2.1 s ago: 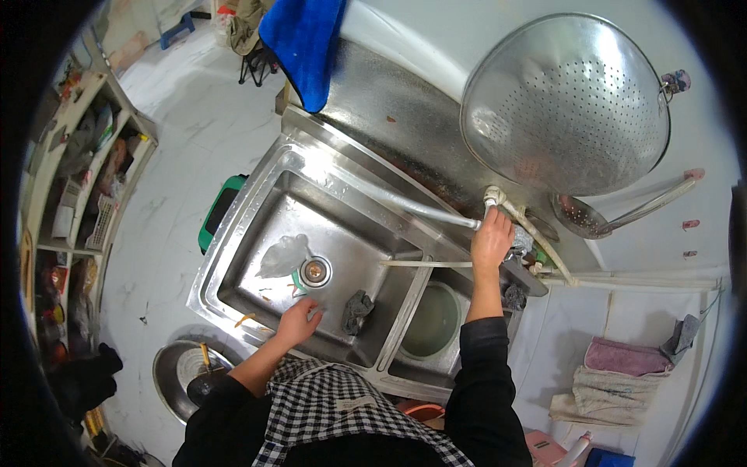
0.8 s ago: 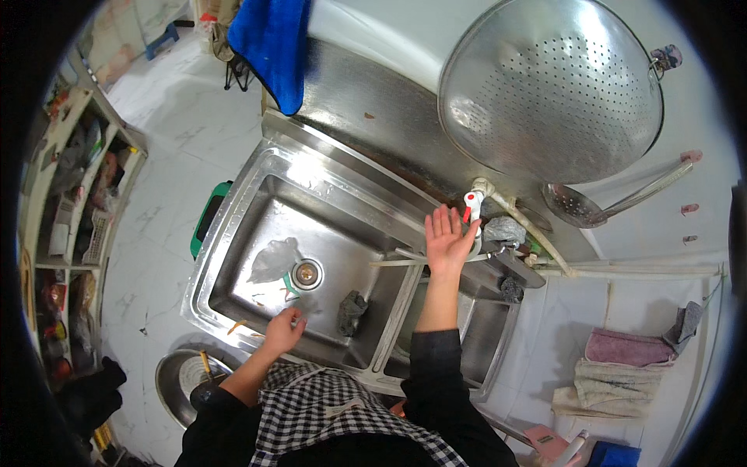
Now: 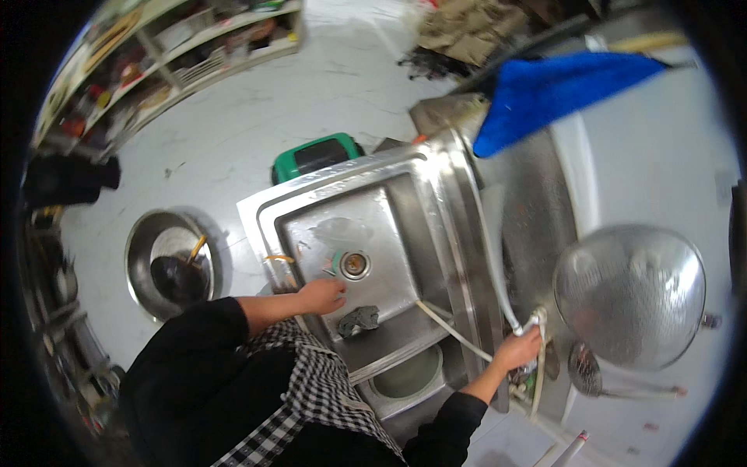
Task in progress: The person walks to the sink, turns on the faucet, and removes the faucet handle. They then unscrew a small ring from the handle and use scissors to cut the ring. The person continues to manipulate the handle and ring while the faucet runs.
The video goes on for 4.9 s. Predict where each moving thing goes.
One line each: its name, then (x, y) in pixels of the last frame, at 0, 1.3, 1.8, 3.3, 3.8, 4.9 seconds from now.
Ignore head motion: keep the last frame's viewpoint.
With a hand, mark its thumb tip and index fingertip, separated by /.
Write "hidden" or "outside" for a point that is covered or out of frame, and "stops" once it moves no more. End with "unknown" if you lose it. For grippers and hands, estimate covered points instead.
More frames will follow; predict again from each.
white plastic faucet with red handle and hose: (528, 328) (524, 333) (525, 328) (495, 333) (414, 328) (413, 381)
left hand: (342, 302)/(340, 292) (326, 296)/(323, 288) (325, 295)/(322, 287) (324, 298)/(323, 287) (402, 327)/(413, 312) (407, 366)/(427, 344)
right hand: (521, 332)/(534, 327) (524, 344)/(538, 313) (528, 336)/(532, 313) (492, 343)/(504, 328) (411, 343)/(422, 331) (399, 392)/(423, 402)

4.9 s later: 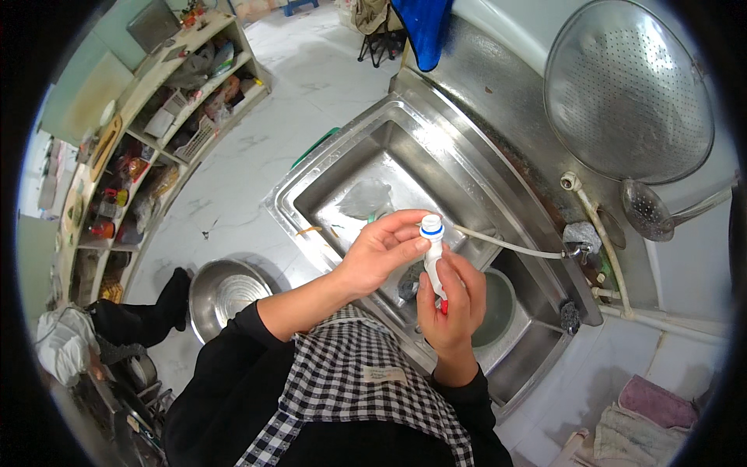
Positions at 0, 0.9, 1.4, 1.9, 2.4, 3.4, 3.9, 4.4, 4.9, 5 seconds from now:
white plastic faucet with red handle and hose: (433, 253) (422, 269) (422, 297) (416, 287) (401, 292) (394, 287) (406, 282) (414, 254) stops
left hand: (423, 242)/(434, 214) (422, 260)/(433, 258) (425, 287)/(443, 278) (424, 274)/(441, 267) (412, 284)/(421, 282) (395, 286)/(396, 283) (407, 279)/(409, 273) (412, 258)/(426, 238) (400, 260)/(417, 232) (398, 259)/(418, 233)
right hand: (426, 274)/(442, 260) (402, 277)/(430, 266) (411, 308)/(438, 302) (441, 278)/(460, 266) (425, 286)/(434, 276) (408, 285)/(414, 279) (420, 280)/(425, 275) (434, 253)/(440, 243) (421, 261)/(433, 251) (422, 263)/(435, 254)

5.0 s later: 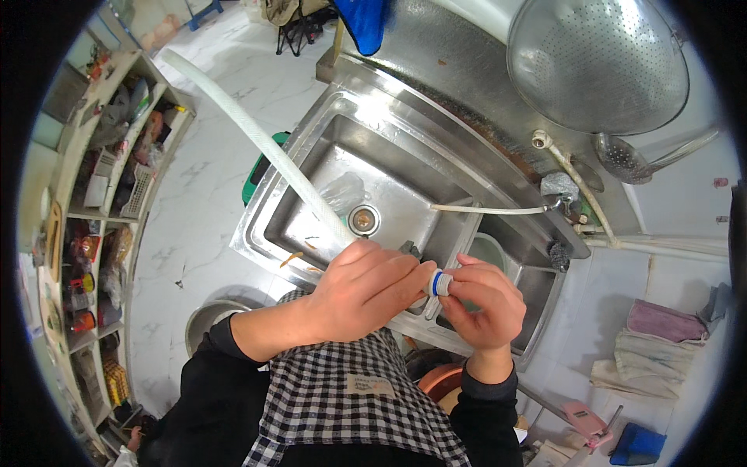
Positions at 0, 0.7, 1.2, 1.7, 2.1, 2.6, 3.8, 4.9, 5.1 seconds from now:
white plastic faucet with red handle and hose: (430, 287) (461, 303) (470, 300) (462, 311) (459, 309) (430, 309) (426, 287) (410, 304) (412, 294)
left hand: (412, 292)/(430, 266) (433, 302)/(454, 289) (438, 295)/(462, 286) (434, 310)/(460, 294) (435, 313)/(462, 295) (422, 309)/(447, 294) (430, 281)/(438, 261) (423, 293)/(436, 279) (424, 283)/(438, 271)
right hand: (437, 288)/(452, 282) (468, 309)/(479, 297) (484, 309)/(491, 302) (484, 310)/(488, 305) (481, 311)/(488, 303) (459, 312)/(465, 305) (453, 272)/(462, 266) (484, 266)/(478, 267) (497, 279)/(488, 280)

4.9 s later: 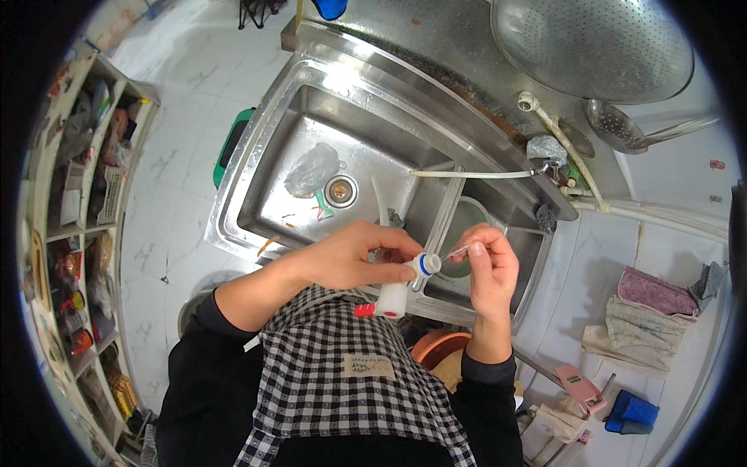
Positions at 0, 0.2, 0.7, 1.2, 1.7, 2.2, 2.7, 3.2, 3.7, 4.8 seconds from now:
white plastic faucet with red handle and hose: (397, 288) (399, 278) (405, 266) (411, 265) (412, 264) (413, 268) (411, 264) (414, 265) (409, 266) (428, 283)
left hand: (410, 277)/(422, 259) (410, 266)/(424, 250) (412, 253)/(426, 237) (417, 254)/(422, 232) (418, 253)/(422, 232) (419, 255)/(423, 234) (419, 249)/(423, 232) (420, 252)/(420, 233) (414, 261)/(423, 238) (412, 286)/(429, 270)
right hand: (473, 244)/(468, 245) (489, 259)/(479, 259) (438, 248)/(445, 235) (444, 242)/(450, 240) (445, 245)/(455, 239) (446, 244)/(451, 241) (444, 241)/(452, 238) (443, 245)/(449, 241) (451, 244)/(460, 239) (455, 275)/(457, 267)

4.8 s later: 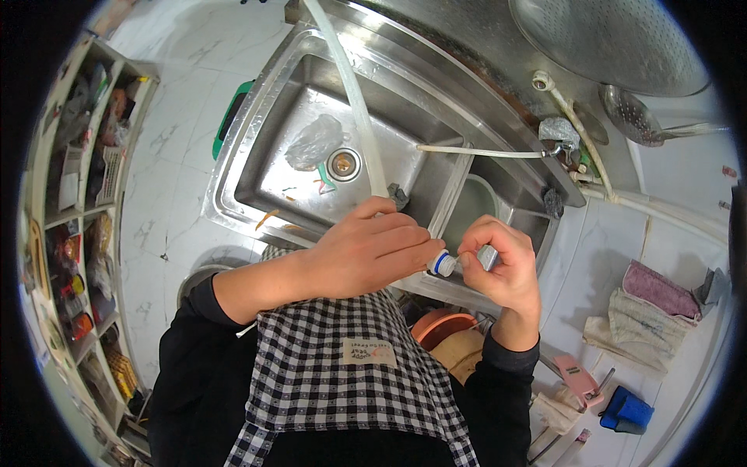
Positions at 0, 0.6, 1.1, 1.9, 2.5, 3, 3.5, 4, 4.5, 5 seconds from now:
white plastic faucet with red handle and hose: (435, 263) (420, 248) (418, 249) (415, 242) (419, 245) (426, 240) (424, 245) (416, 253) (414, 257) (409, 263)
left hand: (418, 265)/(437, 248) (417, 244)/(431, 216) (419, 241)/(429, 211) (419, 233)/(422, 208) (424, 238)/(428, 214) (421, 248)/(431, 225) (421, 250)/(430, 232) (420, 248)/(432, 226) (419, 244)/(433, 220) (416, 249)/(429, 228)
right hand: (463, 255)/(467, 247) (449, 266)/(455, 260) (446, 229)/(458, 222) (446, 226)/(454, 223) (443, 236)/(453, 236) (466, 218)/(474, 216) (484, 207)/(484, 205) (447, 241)/(455, 219) stops

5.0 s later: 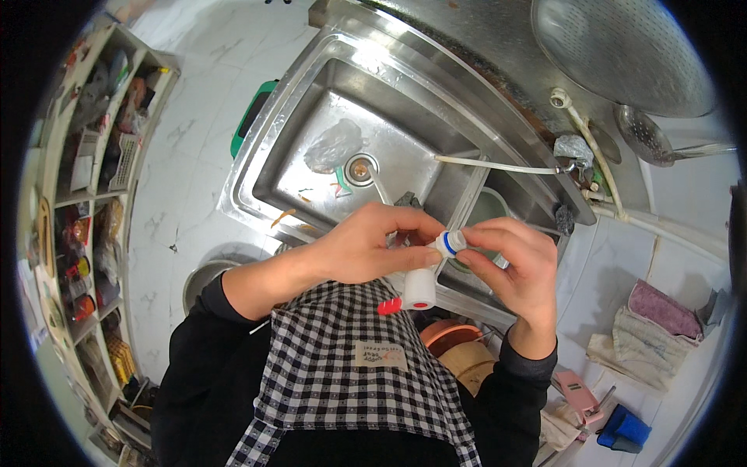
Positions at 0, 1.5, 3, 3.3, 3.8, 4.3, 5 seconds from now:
white plastic faucet with red handle and hose: (423, 276) (368, 241) (65, 257) (50, 211) hidden hidden hidden
left hand: (429, 262)/(444, 242) (366, 221)/(376, 211) (63, 253)/(63, 253) (51, 204)/(50, 206) unknown
right hand: (461, 257)/(471, 236) (428, 175)/(430, 159) (130, 120)/(138, 116) (84, 86)/(88, 83) unknown

